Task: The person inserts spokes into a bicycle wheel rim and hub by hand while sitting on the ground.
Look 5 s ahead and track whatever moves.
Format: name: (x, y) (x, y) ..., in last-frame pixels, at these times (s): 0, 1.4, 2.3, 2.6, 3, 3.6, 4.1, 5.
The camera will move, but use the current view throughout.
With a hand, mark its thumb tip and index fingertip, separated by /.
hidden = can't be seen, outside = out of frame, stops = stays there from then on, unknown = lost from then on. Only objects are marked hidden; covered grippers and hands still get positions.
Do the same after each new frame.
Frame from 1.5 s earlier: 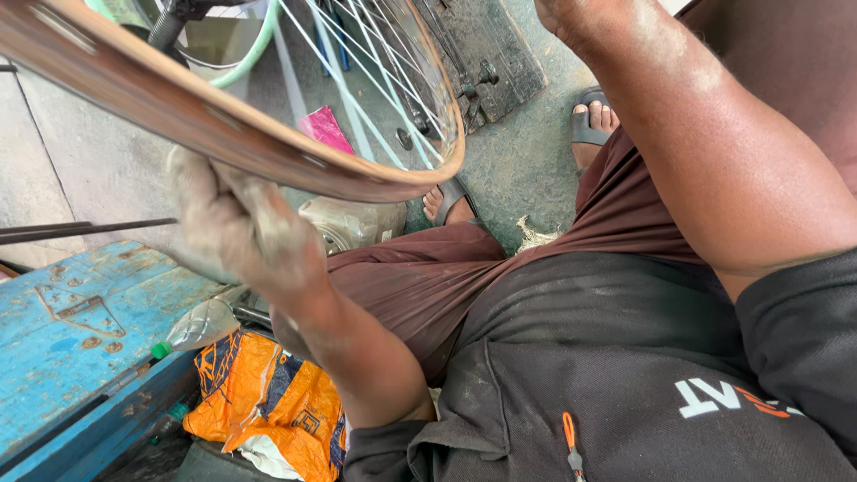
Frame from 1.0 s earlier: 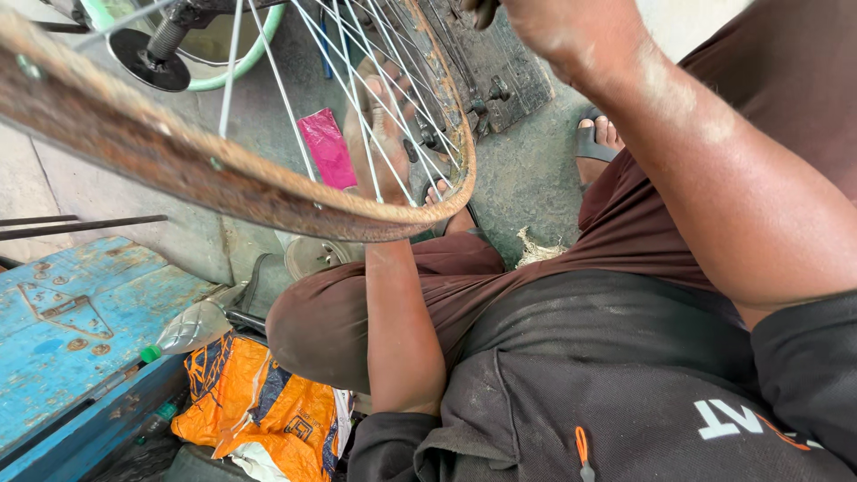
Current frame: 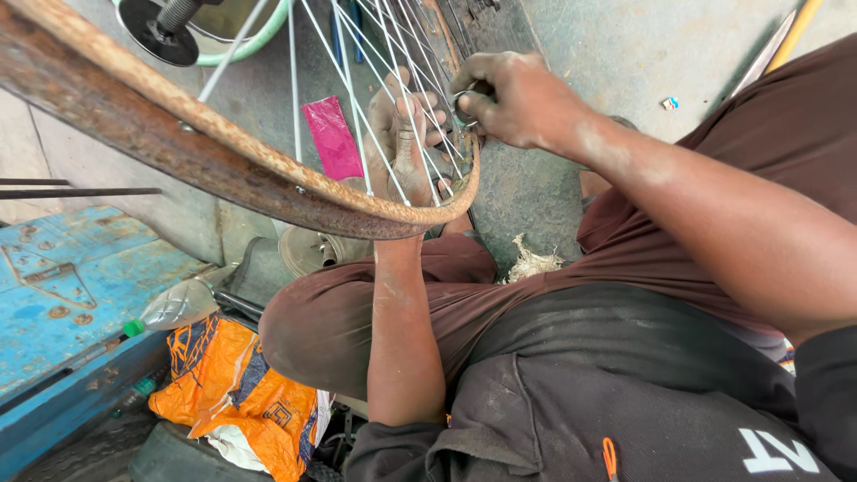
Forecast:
rusty spoked bicycle wheel: (281, 100) (289, 104) (300, 91) (300, 89) (303, 79) (310, 92) (304, 98) (301, 88)
round metal spoke wrench: (466, 108) (459, 116) (463, 146) (470, 140) (467, 125) (477, 134) (477, 143) (470, 146)
left hand: (410, 101)/(403, 71) (414, 96)/(447, 79) (461, 138)/(468, 130) (457, 123)/(450, 124) (448, 134)/(453, 130) (445, 120)/(448, 113) (458, 119)/(453, 110) (465, 142)/(455, 125)
right hand: (461, 97)/(457, 90) (462, 118)/(455, 95) (484, 135)/(477, 77) (475, 143)/(475, 115) (475, 122)/(468, 109) (488, 120)/(471, 116) (485, 135)/(464, 127) (476, 141)/(472, 120)

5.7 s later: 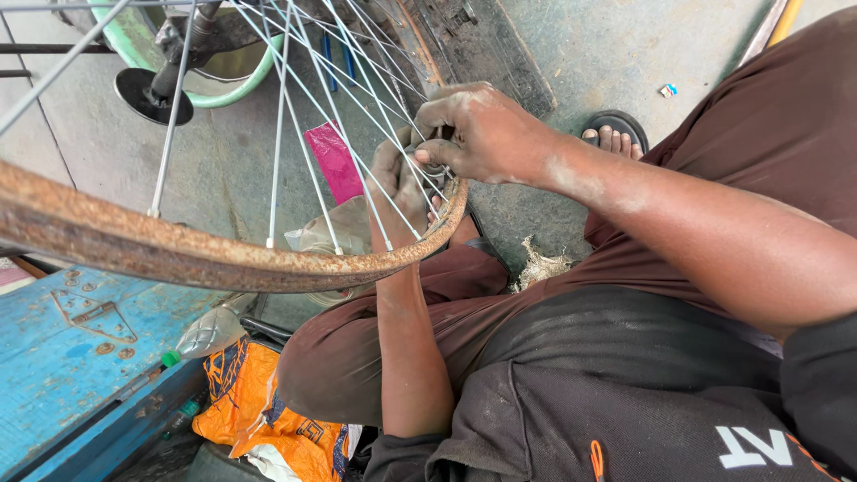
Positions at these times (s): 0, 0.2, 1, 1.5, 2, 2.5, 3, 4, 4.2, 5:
rusty spoked bicycle wheel: (261, 127) (261, 128) (258, 137) (260, 145) (260, 132) (253, 128) (256, 138) (301, 131) (295, 160) (316, 124)
round metal spoke wrench: (431, 174) (402, 163) (438, 169) (445, 180) (431, 168) (428, 200) (438, 208) (264, 234) hidden hidden
left hand: (418, 153)/(418, 131) (384, 150)/(394, 135) (421, 173)/(433, 149) (444, 176)/(439, 166) (426, 168)/(412, 145) (430, 198)/(425, 172) (433, 216)/(442, 185) (238, 256)/(231, 216) (156, 280)/(202, 244) (440, 228)/(431, 215)
right hand: (413, 162)/(421, 135) (423, 157)/(430, 138) (430, 124)/(433, 111) (433, 125)/(432, 113) (434, 135)/(431, 94) (437, 125)/(434, 97) (444, 121)/(435, 98) (432, 73)/(436, 47) (429, 62)/(450, 44) (467, 146)/(468, 123)

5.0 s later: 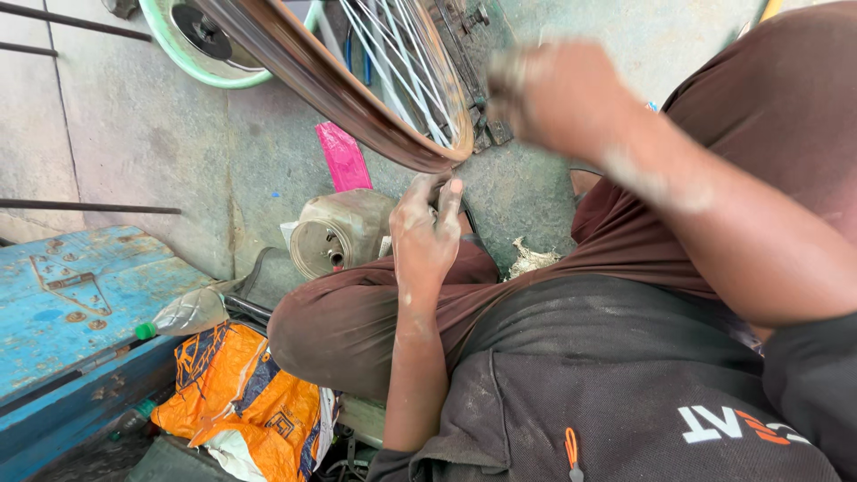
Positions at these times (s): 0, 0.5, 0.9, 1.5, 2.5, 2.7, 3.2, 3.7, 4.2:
rusty spoked bicycle wheel: (355, 67) (364, 65) (382, 61) (342, 59) (321, 62) (319, 61) (320, 67) (315, 65) (317, 73)
left hand: (456, 183)/(447, 173) (465, 225)/(459, 190) (328, 156)/(280, 115) (448, 190)/(433, 184) (444, 179)/(434, 168) (472, 183)/(455, 180) (437, 196)/(427, 182) (443, 185)/(424, 167) (383, 127)/(395, 121)
right hand: (490, 107)/(494, 85) (488, 227)/(463, 187) (488, 231)/(472, 220) (489, 224)/(488, 218) (502, 224)/(501, 220) (499, 222)/(502, 217) (501, 222)/(502, 221) (504, 225)/(502, 220) (493, 84)/(486, 74)

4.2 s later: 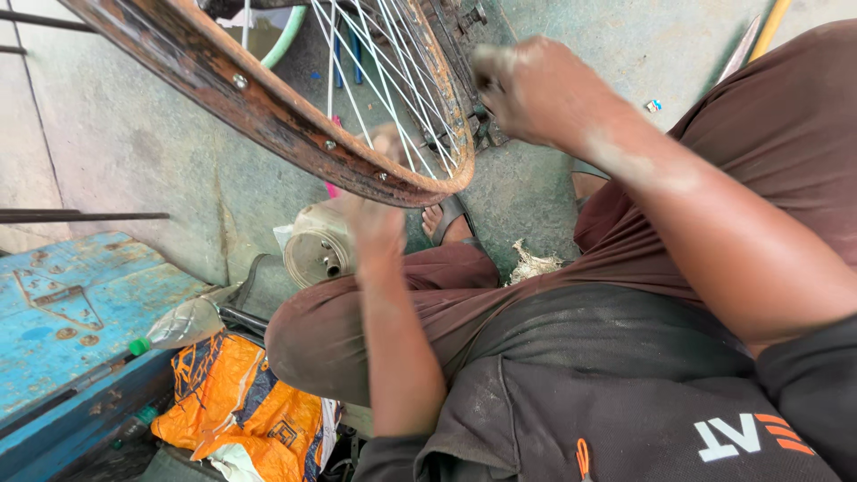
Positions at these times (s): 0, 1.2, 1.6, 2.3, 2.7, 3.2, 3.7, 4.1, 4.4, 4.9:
rusty spoked bicycle wheel: (315, 83) (298, 96) (298, 101) (295, 99) (299, 88) (304, 87) (301, 83) (299, 97) stops
round metal spoke wrench: hidden (456, 114) (454, 120) (453, 136) (456, 137) (456, 133) (454, 102) (454, 134) stops
left hand: (383, 136)/(394, 128) (424, 117)/(422, 96) (421, 119)/(425, 96) (436, 133)/(445, 125) (449, 128)/(460, 119) (439, 134)/(446, 130) (406, 140)/(416, 122) (435, 130)/(423, 108) (441, 130)/(426, 108) (440, 128)/(431, 104)
right hand: (492, 91)/(484, 80) (454, 111)/(456, 98) (454, 117)/(458, 103) (455, 122)/(473, 92) (470, 137)/(467, 103) (462, 121)/(458, 111) (462, 96)/(452, 91) (465, 128)/(454, 112) (464, 125)/(452, 114) (459, 124)/(456, 117)

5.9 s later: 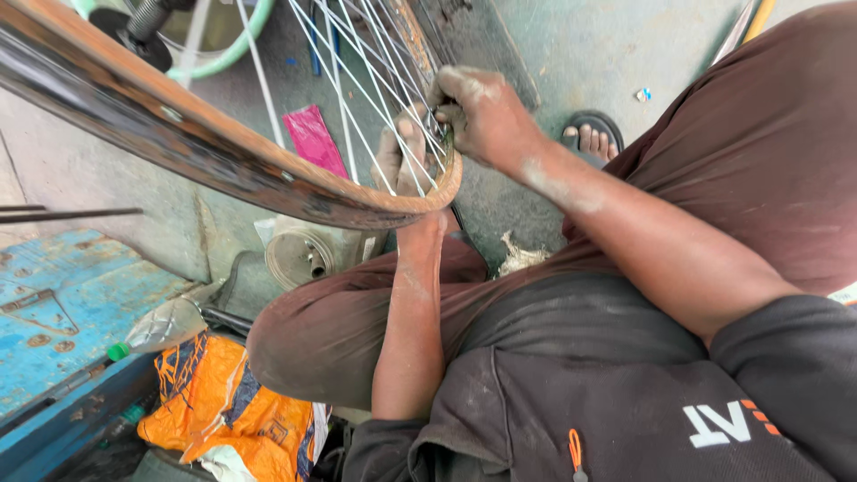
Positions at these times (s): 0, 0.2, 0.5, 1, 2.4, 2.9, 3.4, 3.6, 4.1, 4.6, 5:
rusty spoked bicycle wheel: (274, 96) (274, 98) (276, 98) (277, 86) (267, 46) outside (282, 32) (315, 140) (336, 122) (337, 66) (353, 91)
round metal spoke wrench: (435, 123) (438, 119) (438, 120) (436, 146) hidden (444, 157) (461, 68) (497, 15) (505, 19) (516, 7) (529, 1)
left hand: (406, 131)/(419, 114) (424, 134)/(420, 107) (444, 137)/(428, 99) (432, 161)/(423, 128) (462, 181)/(456, 165) (444, 168)/(422, 143) (362, 167)/(364, 159) (315, 220)/(329, 186) (354, 182)/(334, 189) (439, 200)/(419, 185) (337, 196)/(322, 176)
right hand: (446, 104)/(440, 99) (453, 120)/(451, 103) (476, 161)/(460, 141) (480, 161)/(458, 136) (477, 164)/(462, 145) (449, 162)/(448, 137) (458, 72)/(453, 46) (503, 29)/outside (510, 21)/outside (526, 18)/outside (514, 36)/outside

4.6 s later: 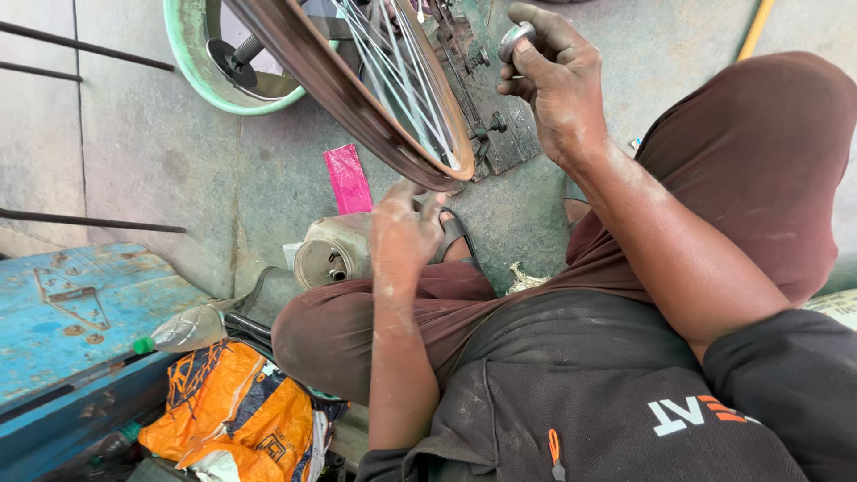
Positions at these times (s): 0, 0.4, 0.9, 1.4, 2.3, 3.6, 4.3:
rusty spoked bicycle wheel: (368, 78) (380, 75) (381, 79) (380, 84) (376, 87) (362, 88) (349, 95)
round metal spoke wrench: (516, 40) (526, 36) (529, 46) (526, 44) (525, 46) (524, 51) (494, 92)
left hand: (442, 199)/(426, 186) (356, 157)/(346, 142) (312, 151)/(305, 135) (333, 155)/(328, 138) (439, 184)/(414, 164) (452, 197)/(439, 187) (439, 207)/(427, 191)
right hand: (523, 48)/(515, 14) (513, 60)/(525, 4) (511, 59)/(519, 19) (512, 60)/(524, 33) (511, 64)/(519, 39) (510, 67)/(520, 42) (489, 87)/(486, 76)

